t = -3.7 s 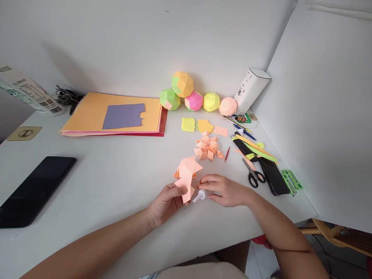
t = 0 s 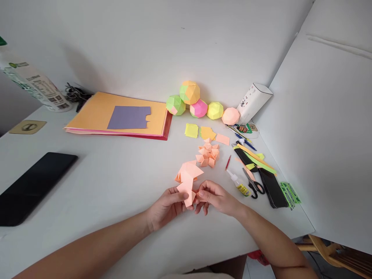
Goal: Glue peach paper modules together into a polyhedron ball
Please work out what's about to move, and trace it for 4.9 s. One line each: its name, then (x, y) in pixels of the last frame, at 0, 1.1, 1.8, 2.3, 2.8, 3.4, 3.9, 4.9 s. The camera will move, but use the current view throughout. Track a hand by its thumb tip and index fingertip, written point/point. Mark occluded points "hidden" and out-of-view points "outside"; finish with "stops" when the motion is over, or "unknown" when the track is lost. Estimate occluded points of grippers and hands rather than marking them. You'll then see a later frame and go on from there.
left hand: (190, 194)/(195, 201) (191, 193)/(194, 203) (191, 194)/(200, 193) (192, 195)/(199, 193) (192, 195)/(199, 194) (194, 195)/(200, 195) (193, 195)/(198, 196) (195, 196)/(194, 200)
right hand: (199, 191)/(201, 196) (200, 189)/(202, 197) (199, 192)/(200, 199) (198, 191)/(200, 200) (198, 193)/(199, 200) (197, 191)/(198, 200) (196, 192)/(195, 199) (194, 194)/(193, 201)

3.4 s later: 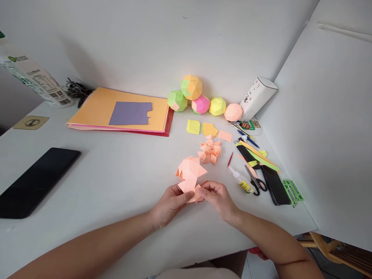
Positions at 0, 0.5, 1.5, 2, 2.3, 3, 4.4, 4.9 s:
small white glue bottle: (241, 181) (241, 181) (241, 181) (239, 177) (225, 193) (214, 198) (213, 196) (212, 195)
folded peach paper module: (199, 193) (198, 193) (197, 194) (194, 194) (195, 197) stops
left hand: (196, 191)/(202, 191) (196, 192)/(200, 193) (197, 193)/(196, 196) (194, 191)/(191, 196) (195, 191)/(194, 195) (196, 192)/(194, 197) (195, 191)/(192, 197) (194, 190)/(190, 197)
right hand: (199, 188)/(200, 197) (199, 188)/(198, 195) (196, 190)/(195, 197) (244, 184)/(241, 178) (224, 200)/(217, 188) (213, 204)/(206, 194) (213, 199)/(206, 190) (211, 199)/(205, 185)

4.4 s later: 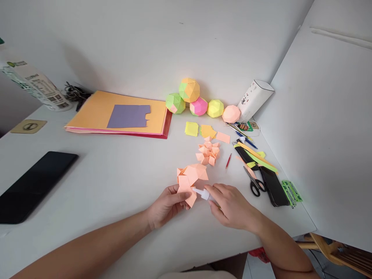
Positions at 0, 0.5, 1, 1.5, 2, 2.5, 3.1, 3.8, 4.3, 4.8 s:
small white glue bottle: (210, 198) (210, 197) (210, 195) (210, 194) (211, 192) (213, 194) (215, 195) (218, 192) (215, 193) (216, 195)
left hand: (193, 193)/(190, 199) (192, 192)/(188, 199) (191, 192)/(188, 199) (191, 193)/(187, 201) (190, 191)/(185, 199) (189, 191)/(185, 199) (190, 192)/(186, 201) (191, 192)/(181, 200) stops
right hand: (212, 201)/(204, 192) (210, 201)/(203, 187) (212, 199)/(203, 184) (214, 198)/(205, 185) (223, 192)/(208, 186) (225, 191)/(209, 187) (216, 197)/(208, 189) (221, 196)/(213, 189) (223, 194)/(211, 195) (223, 194)/(211, 198)

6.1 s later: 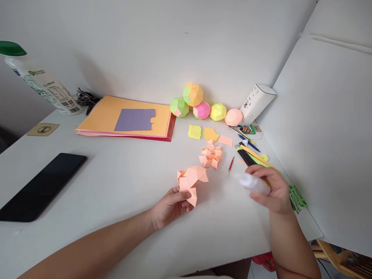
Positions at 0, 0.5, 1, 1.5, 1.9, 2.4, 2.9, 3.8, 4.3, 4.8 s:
small white glue bottle: (255, 184) (241, 167) (242, 175) stops
folded peach paper module: (192, 198) (193, 200) (195, 200) (195, 200) (196, 201) (196, 202) (196, 202) (195, 204) stops
folded peach paper module: (214, 164) (214, 164) (215, 164) (217, 173) (207, 193) (204, 190) (204, 191) (201, 195) stops
left hand: (193, 194)/(185, 200) (193, 195)/(185, 203) (196, 196)/(188, 203) (196, 196)/(188, 203) (196, 197)/(190, 203) (196, 196)/(193, 202) (197, 197)/(195, 201) (196, 197)/(199, 198) (196, 196)/(201, 197) (196, 197)/(202, 197)
right hand: (251, 190)/(255, 177) (238, 173)/(242, 163) (217, 167)/(219, 169) (218, 174)/(219, 178) (209, 190)/(212, 195) (206, 187)/(205, 191) (206, 188)/(203, 190) (203, 192)/(205, 197) (203, 192)/(201, 196) (202, 193)/(204, 199)

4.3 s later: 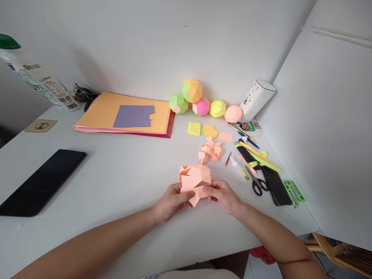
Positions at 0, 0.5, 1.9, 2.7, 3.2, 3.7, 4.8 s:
right hand: (203, 187)/(201, 191) (202, 188)/(204, 194) (197, 196)/(196, 196) (198, 190)/(194, 192) (198, 189)/(193, 194) (202, 180)/(198, 193) (199, 188)/(197, 191)

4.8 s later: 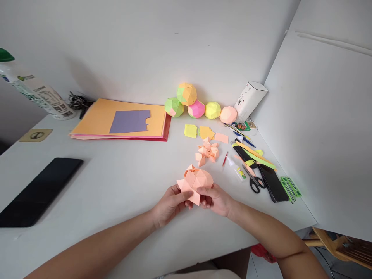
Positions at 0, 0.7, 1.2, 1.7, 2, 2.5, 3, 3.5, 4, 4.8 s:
small white glue bottle: (237, 170) (237, 170) (235, 166) (237, 158) (225, 181) (220, 185) stops
left hand: (194, 191)/(198, 193) (195, 193)/(197, 197) (193, 191)/(195, 195) (194, 192)/(198, 192) (195, 194)/(201, 192) (196, 197)/(202, 198) stops
right hand: (196, 188)/(195, 192) (197, 184)/(199, 196) (233, 169)/(238, 170) (237, 165)/(236, 154) (226, 188)/(226, 175) (218, 191)/(223, 181) (218, 193)/(222, 184) stops

